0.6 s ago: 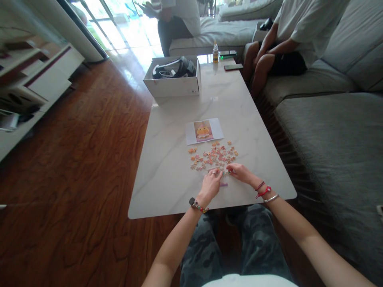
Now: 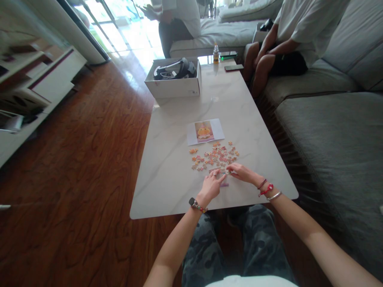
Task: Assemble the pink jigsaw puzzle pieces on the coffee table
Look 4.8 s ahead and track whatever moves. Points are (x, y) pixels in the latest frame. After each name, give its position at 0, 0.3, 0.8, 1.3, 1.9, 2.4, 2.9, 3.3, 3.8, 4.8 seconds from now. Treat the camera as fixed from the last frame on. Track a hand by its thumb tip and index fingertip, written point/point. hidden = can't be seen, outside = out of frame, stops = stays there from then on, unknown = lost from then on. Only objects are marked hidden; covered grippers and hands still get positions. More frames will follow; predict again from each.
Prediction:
left hand: (218, 185)/(226, 175) (218, 184)/(226, 175) (219, 186)/(227, 176) (219, 185)/(227, 176) (214, 176)/(220, 171) (201, 172)/(202, 168) (202, 156)/(204, 153) (201, 156)/(203, 152) (202, 159)/(204, 156) (223, 184)/(228, 176)
right hand: (232, 174)/(227, 173) (230, 175)/(227, 176) (229, 175)/(226, 177) (234, 179)/(224, 177) (243, 168)/(237, 166) (238, 164)/(233, 163) (225, 150)/(220, 150) (226, 150)/(221, 150) (229, 156)/(224, 156) (229, 177)/(227, 175)

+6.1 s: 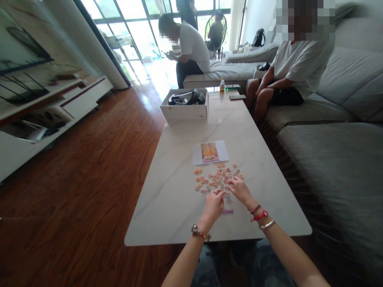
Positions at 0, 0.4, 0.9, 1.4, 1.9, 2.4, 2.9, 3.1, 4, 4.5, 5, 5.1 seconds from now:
pink jigsaw piece: hidden hidden hidden hidden (218, 179) (227, 187) (226, 191) (226, 192) (231, 194) stops
left hand: (222, 201)/(228, 196) (210, 178)/(213, 173) (209, 177)/(212, 173) (208, 194)/(210, 190) (209, 195)/(210, 190) (224, 206)/(229, 200) (224, 205)/(228, 200) (224, 205)/(228, 201) (224, 206)/(229, 200) stops
right hand: (229, 188)/(228, 188) (224, 173)/(223, 175) (226, 172)/(226, 174) (230, 185)/(230, 186) (221, 185)/(219, 183) (229, 188)/(227, 188) (229, 191)/(226, 194) (229, 191)/(226, 193) (234, 194)/(232, 197) (231, 195)/(230, 198) (233, 198)/(232, 201) (233, 199)/(232, 201)

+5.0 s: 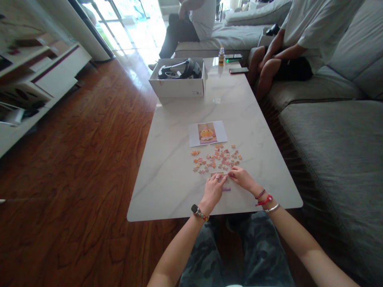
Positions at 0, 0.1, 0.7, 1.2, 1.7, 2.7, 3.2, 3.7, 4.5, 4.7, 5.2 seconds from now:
left hand: (220, 185)/(227, 177) (220, 185)/(227, 177) (220, 183)/(226, 177) (216, 152)/(220, 150) (213, 154)/(216, 153) (218, 182)/(223, 177) (222, 185)/(229, 179) (211, 156)/(213, 149) (219, 185)/(225, 179) stops
right hand: (230, 176)/(229, 179) (230, 177)/(229, 179) (231, 177)/(228, 177) (229, 149)/(227, 150) (225, 155)/(224, 157) (232, 176)/(229, 176) (232, 179)/(225, 181) (230, 151)/(227, 152) (232, 180)/(228, 176) (231, 177)/(228, 176) (231, 176)/(230, 175)

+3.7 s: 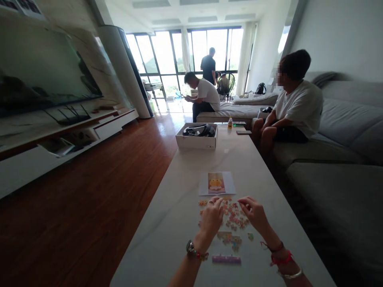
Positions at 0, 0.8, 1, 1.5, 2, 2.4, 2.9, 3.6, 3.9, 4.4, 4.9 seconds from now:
left hand: (221, 207)/(224, 199) (229, 249)/(236, 241) (228, 250)/(236, 242) (228, 250)/(238, 243) (229, 250)/(238, 241) (229, 250)/(238, 241) (221, 211)/(225, 207) (218, 232)/(221, 224) (224, 240)/(229, 234) (227, 246)/(233, 239) (216, 240)/(221, 232)
right hand: (241, 204)/(238, 204) (245, 244)/(240, 238) (243, 240)/(240, 238) (244, 237)/(242, 237) (244, 239)/(243, 240) (243, 240)/(240, 241) (239, 216)/(235, 215) (241, 228)/(239, 228) (243, 236)/(239, 234) (238, 234)/(236, 236) (245, 231)/(241, 231)

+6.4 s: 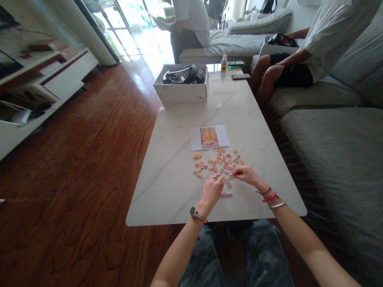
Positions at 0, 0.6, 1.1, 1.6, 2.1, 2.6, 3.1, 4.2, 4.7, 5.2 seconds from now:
small pink jigsaw piece: hidden hidden hidden hidden hidden (199, 174) (217, 174) (201, 166) (209, 170) (214, 171)
left hand: (222, 184)/(225, 179) (224, 189)/(228, 183) (222, 187)/(228, 182) (216, 179)/(220, 176) (191, 176)/(191, 171) (201, 175)/(201, 175) (217, 179)/(219, 176) (201, 169)/(202, 166) (210, 175)/(211, 171) (214, 175)/(215, 172)
right hand: (233, 176)/(233, 177) (228, 176)/(227, 179) (229, 175)/(227, 178) (230, 170)/(229, 171) (234, 179)/(233, 181) (225, 177)/(223, 174) (229, 176)/(228, 177) (236, 161)/(234, 159) (237, 163)/(234, 162) (237, 163)/(233, 162)

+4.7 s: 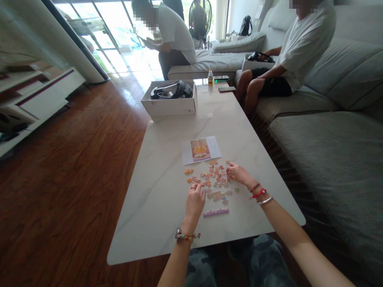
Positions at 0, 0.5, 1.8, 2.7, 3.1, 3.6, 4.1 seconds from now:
small pink jigsaw piece: (202, 186) (207, 186) (211, 181) (210, 181) (207, 180) (207, 178) (210, 182)
left hand: (204, 191)/(205, 186) (208, 191)/(209, 187) (212, 186)/(213, 182) (211, 185)/(212, 186) (206, 185)/(209, 182) (206, 184)/(209, 182) (210, 187)/(212, 185)
right hand: (231, 175)/(228, 174) (231, 175)/(227, 174) (236, 170)/(235, 170) (231, 167)/(228, 166) (227, 168)/(225, 165) (228, 177)/(225, 177) (224, 184)/(221, 182)

